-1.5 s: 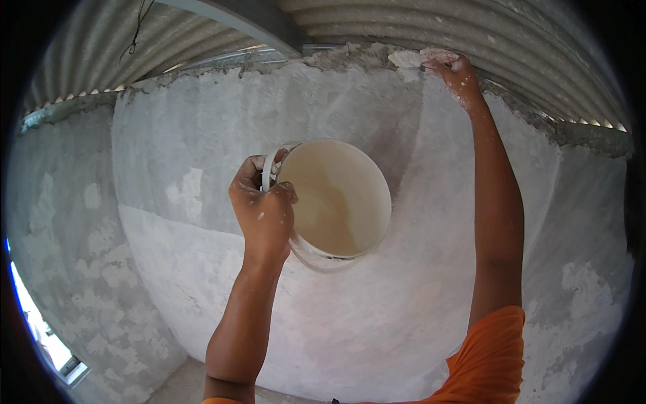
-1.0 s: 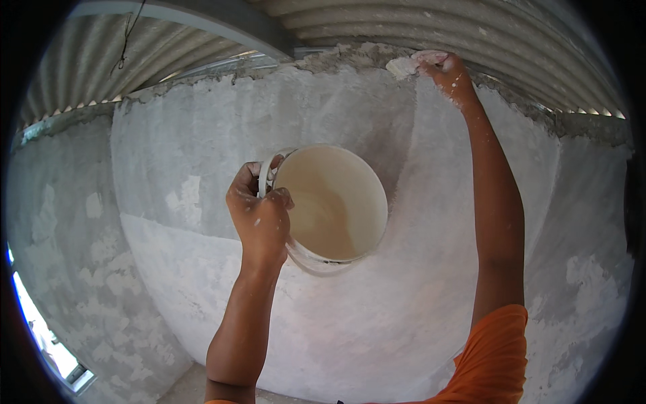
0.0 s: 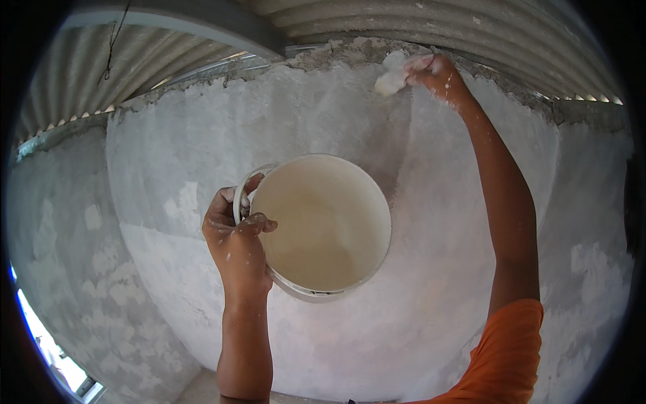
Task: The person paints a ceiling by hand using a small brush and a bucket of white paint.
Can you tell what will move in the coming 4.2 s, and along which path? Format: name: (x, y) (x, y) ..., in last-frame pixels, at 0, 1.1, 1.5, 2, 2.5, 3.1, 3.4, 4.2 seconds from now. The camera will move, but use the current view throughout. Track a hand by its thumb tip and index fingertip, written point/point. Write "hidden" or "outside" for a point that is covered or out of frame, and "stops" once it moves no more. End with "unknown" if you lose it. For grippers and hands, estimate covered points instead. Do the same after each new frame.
white paint bucket: (318, 224) (311, 231) (281, 239) (273, 250) (271, 254) (289, 266) (297, 268) (281, 272)
small paint brush: (402, 76) (402, 53) (411, 65) (408, 95) (397, 102) (384, 118) (429, 58) (413, 81)
left hand: (262, 225)/(260, 200) (260, 229)/(257, 202) (231, 242)/(224, 213) (227, 253)/(222, 224) (225, 256)/(214, 232) (237, 269)/(233, 244) (244, 268)/(242, 246) (236, 276)/(230, 257)
right hand: (413, 73)/(414, 70) (401, 56)/(410, 44) (414, 65)/(422, 54) (412, 99)/(407, 90) (398, 101)/(396, 95) (392, 112)/(387, 107) (428, 69)/(430, 64) (423, 77)/(423, 70)

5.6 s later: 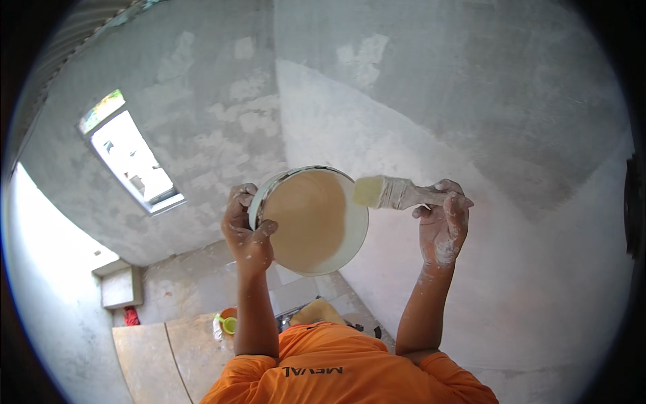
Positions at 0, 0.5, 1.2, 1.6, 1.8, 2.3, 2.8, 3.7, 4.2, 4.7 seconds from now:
white paint bucket: (311, 219) (239, 241) (261, 225) (301, 207) (329, 197) (421, 207) (448, 183) (423, 161) (414, 168) (403, 166)
small paint brush: (402, 194) (265, 230) (275, 241) (318, 209) (356, 199) (491, 221) hidden hidden hidden hidden
left hand: (275, 230)/(258, 204) (215, 262)/(193, 242) (231, 243)/(219, 221) (266, 214)/(259, 190) (294, 200)/(290, 175) (383, 187)/(390, 163) (403, 154)/(417, 119) (352, 139)/(362, 101) (342, 149)/(350, 106) (331, 150)/(339, 104)
right hand: (452, 193)/(441, 188) (272, 233)/(269, 222) (280, 246)/(268, 238) (330, 213)/(329, 200) (390, 201)/(384, 196) (509, 251)/(505, 244) unknown

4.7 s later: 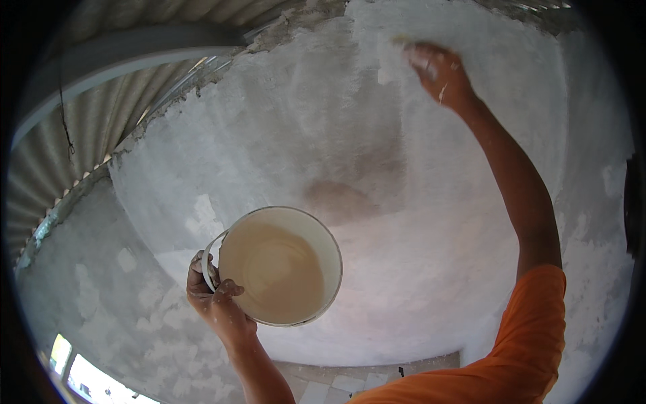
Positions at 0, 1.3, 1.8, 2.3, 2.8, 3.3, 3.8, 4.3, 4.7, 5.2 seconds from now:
white paint bucket: (280, 266) (286, 257) (294, 274) (298, 292) (298, 295) (296, 298) (298, 296) (292, 293) (297, 294) (297, 283)
small paint brush: (415, 52) (353, 124) (363, 114) (338, 220) (317, 303) (317, 292) (306, 298) (318, 275) (341, 270) (334, 249)
left hand: (235, 291)/(218, 262) (261, 275)/(249, 258) (274, 294)/(262, 283) (280, 308)/(271, 298) (283, 313)/(279, 301) (282, 315)/(276, 302) (282, 312)/(277, 302) (278, 312)/(269, 301) (278, 310)/(269, 300) (280, 296)/(270, 284)
right hand: (417, 63)/(411, 53) (366, 138)/(359, 127) (375, 136)/(365, 127) (360, 219)/(355, 214) (321, 311)/(315, 306) (317, 297)/(314, 288) (304, 303)/(302, 294) (336, 260)/(335, 260) (361, 255)/(363, 260) (363, 246)/(357, 241)

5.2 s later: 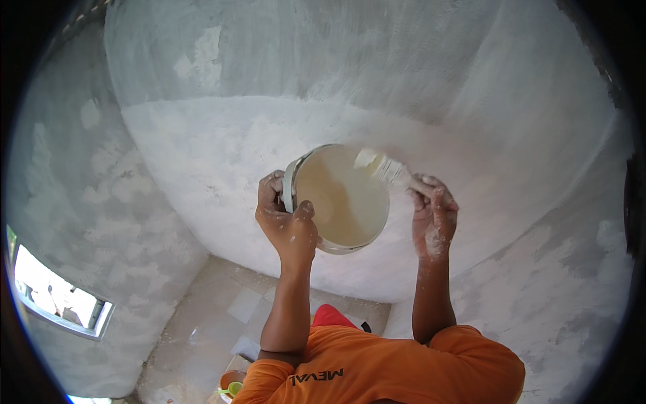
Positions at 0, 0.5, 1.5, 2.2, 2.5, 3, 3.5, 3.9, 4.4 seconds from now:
white paint bucket: (337, 198) (390, 174) (367, 178) (365, 176) (365, 177) (361, 179) (362, 178) stops
small paint brush: (396, 173) (489, 58) (478, 86) (442, 133) (476, 115) (476, 107) (490, 97) (444, 131) (457, 104)
left hand: (304, 209)/(296, 188) (348, 178)/(340, 146) (330, 191)/(324, 172) (331, 192)/(321, 172) (327, 191)/(321, 172) (323, 192)/(317, 171) (324, 190)/(316, 168) stops
right hand: (439, 187)/(427, 176) (488, 84)/(489, 68) (474, 101)/(475, 92) (443, 136)/(442, 130) (481, 126)/(480, 118) (470, 119)/(473, 111) (492, 106)/(492, 98) (445, 147)/(443, 138) (454, 126)/(456, 116)

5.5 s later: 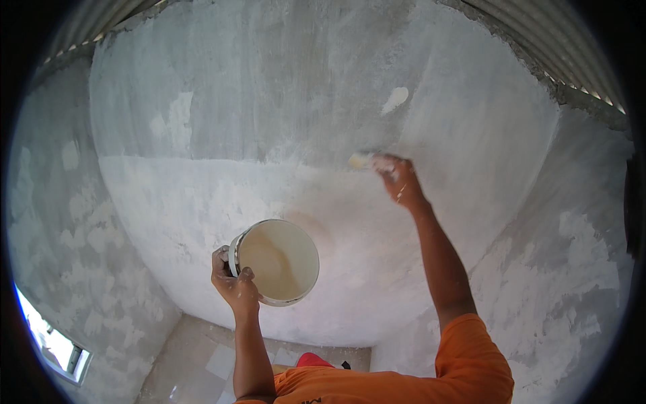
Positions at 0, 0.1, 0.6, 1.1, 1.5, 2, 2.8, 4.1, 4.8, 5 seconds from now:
small paint brush: (373, 162) (411, 111) (394, 130) (431, 100) (400, 152) (374, 152) (384, 171) (419, 107) (419, 118) (430, 99)
right hand: (379, 169)/(375, 163) (413, 129)/(410, 120) (394, 138)/(395, 129) (423, 115)/(425, 106) (400, 159)/(399, 149) (378, 170)/(372, 161) (384, 177)/(384, 167) (424, 113)/(423, 105) (422, 127)/(421, 117) (427, 117)/(425, 104)

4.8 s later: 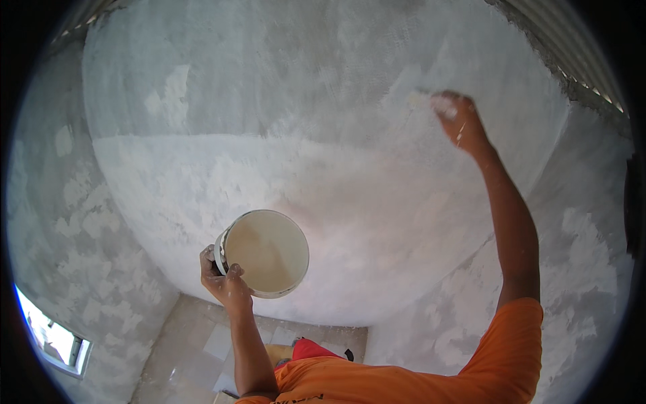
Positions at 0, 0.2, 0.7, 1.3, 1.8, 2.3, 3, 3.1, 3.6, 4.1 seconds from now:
small paint brush: (432, 101) (447, 81) (428, 100) (411, 118) (402, 146) (439, 130) (411, 152) (423, 133) (394, 152) (383, 154)
right hand: (435, 111)/(435, 99) (442, 100)/(441, 86) (429, 107)/(430, 94) (413, 128)/(414, 119) (397, 165)/(395, 157) (433, 145)/(434, 135) (415, 164)/(416, 155) (434, 138)/(434, 131) (402, 156)/(401, 147) (384, 176)/(378, 164)

